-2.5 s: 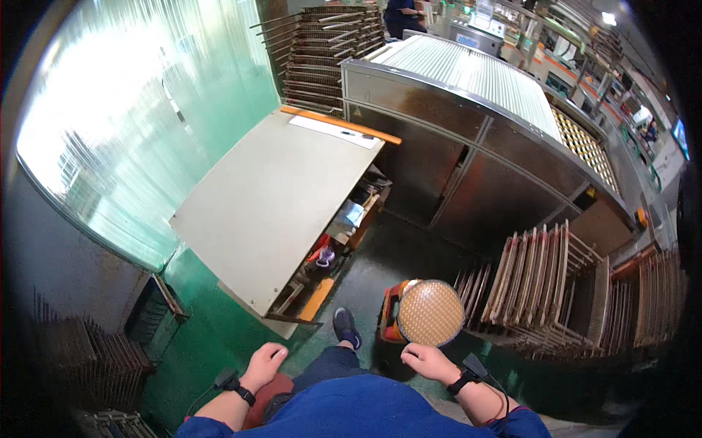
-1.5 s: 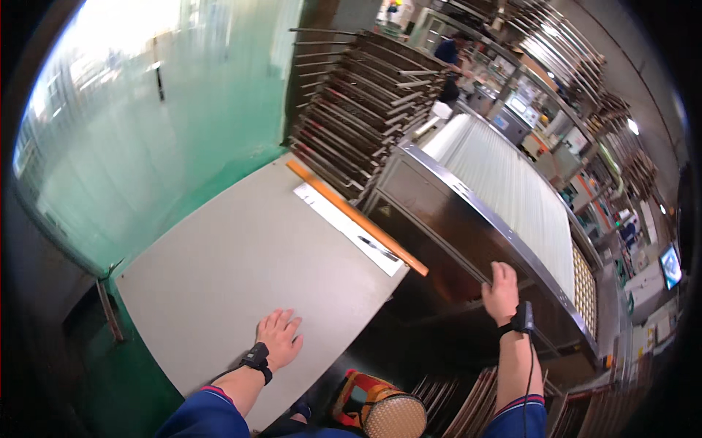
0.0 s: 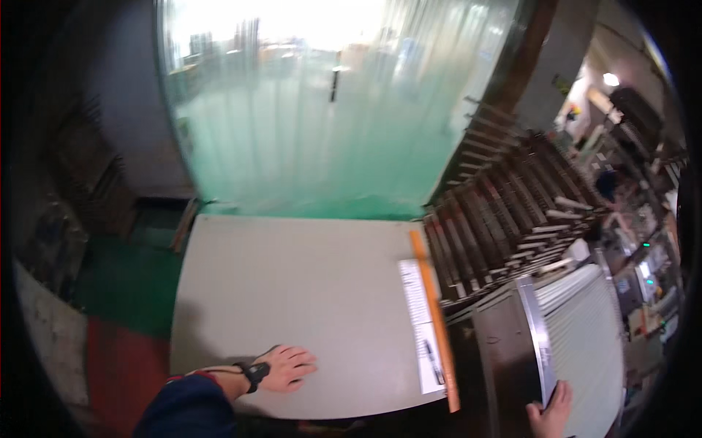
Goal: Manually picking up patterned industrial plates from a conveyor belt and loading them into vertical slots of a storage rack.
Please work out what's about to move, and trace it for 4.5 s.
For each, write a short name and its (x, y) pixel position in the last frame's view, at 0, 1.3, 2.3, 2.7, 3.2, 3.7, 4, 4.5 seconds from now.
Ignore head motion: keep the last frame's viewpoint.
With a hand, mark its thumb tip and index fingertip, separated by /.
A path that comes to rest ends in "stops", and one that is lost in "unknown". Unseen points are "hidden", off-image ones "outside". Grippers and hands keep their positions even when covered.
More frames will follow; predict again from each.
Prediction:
yellow plastic snack packet: hidden hidden hidden hidden (295, 420) outside outside outside
left hand: (302, 380)/(313, 367) (296, 434)/(296, 427) (291, 360)/(286, 355) (293, 387)/(290, 381) (268, 432)/(270, 427) outside outside outside
right hand: (536, 408)/(564, 383) (551, 342)/(564, 314) (567, 342)/(574, 319) (561, 340)/(570, 315) (551, 341)/(560, 319) (346, 434)/(341, 416) (346, 433)/(341, 421) (374, 433)/(360, 417)

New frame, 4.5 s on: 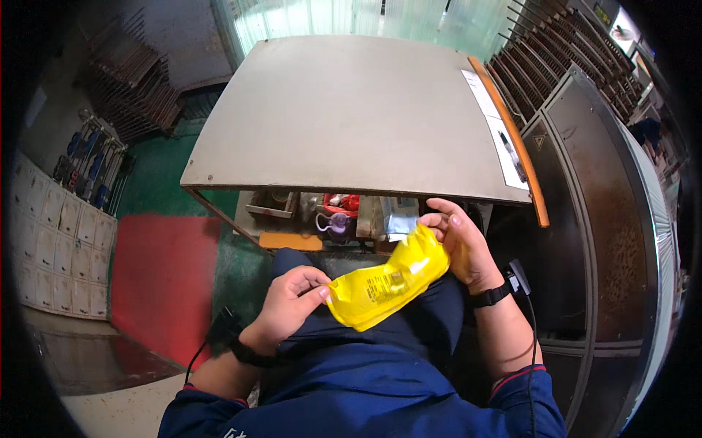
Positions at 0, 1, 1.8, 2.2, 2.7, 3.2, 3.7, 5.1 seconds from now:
yellow plastic snack packet: (389, 280) (366, 268) (373, 258) (370, 264) (414, 239) (414, 255) (402, 265) (400, 279)
left hand: (326, 290)/(327, 282) (307, 248)/(307, 240) (327, 237)/(334, 236) (347, 225)/(350, 225) (317, 281)/(328, 270) (374, 305)/(377, 282) (375, 313)/(380, 282) (375, 313)/(378, 297)
right hand: (452, 217)/(430, 205) (421, 238)/(410, 242) (437, 245)/(428, 254) (414, 281)/(406, 268) (436, 241)/(425, 235) (436, 257)/(425, 249) (425, 271)/(418, 256) (442, 259)/(417, 252)

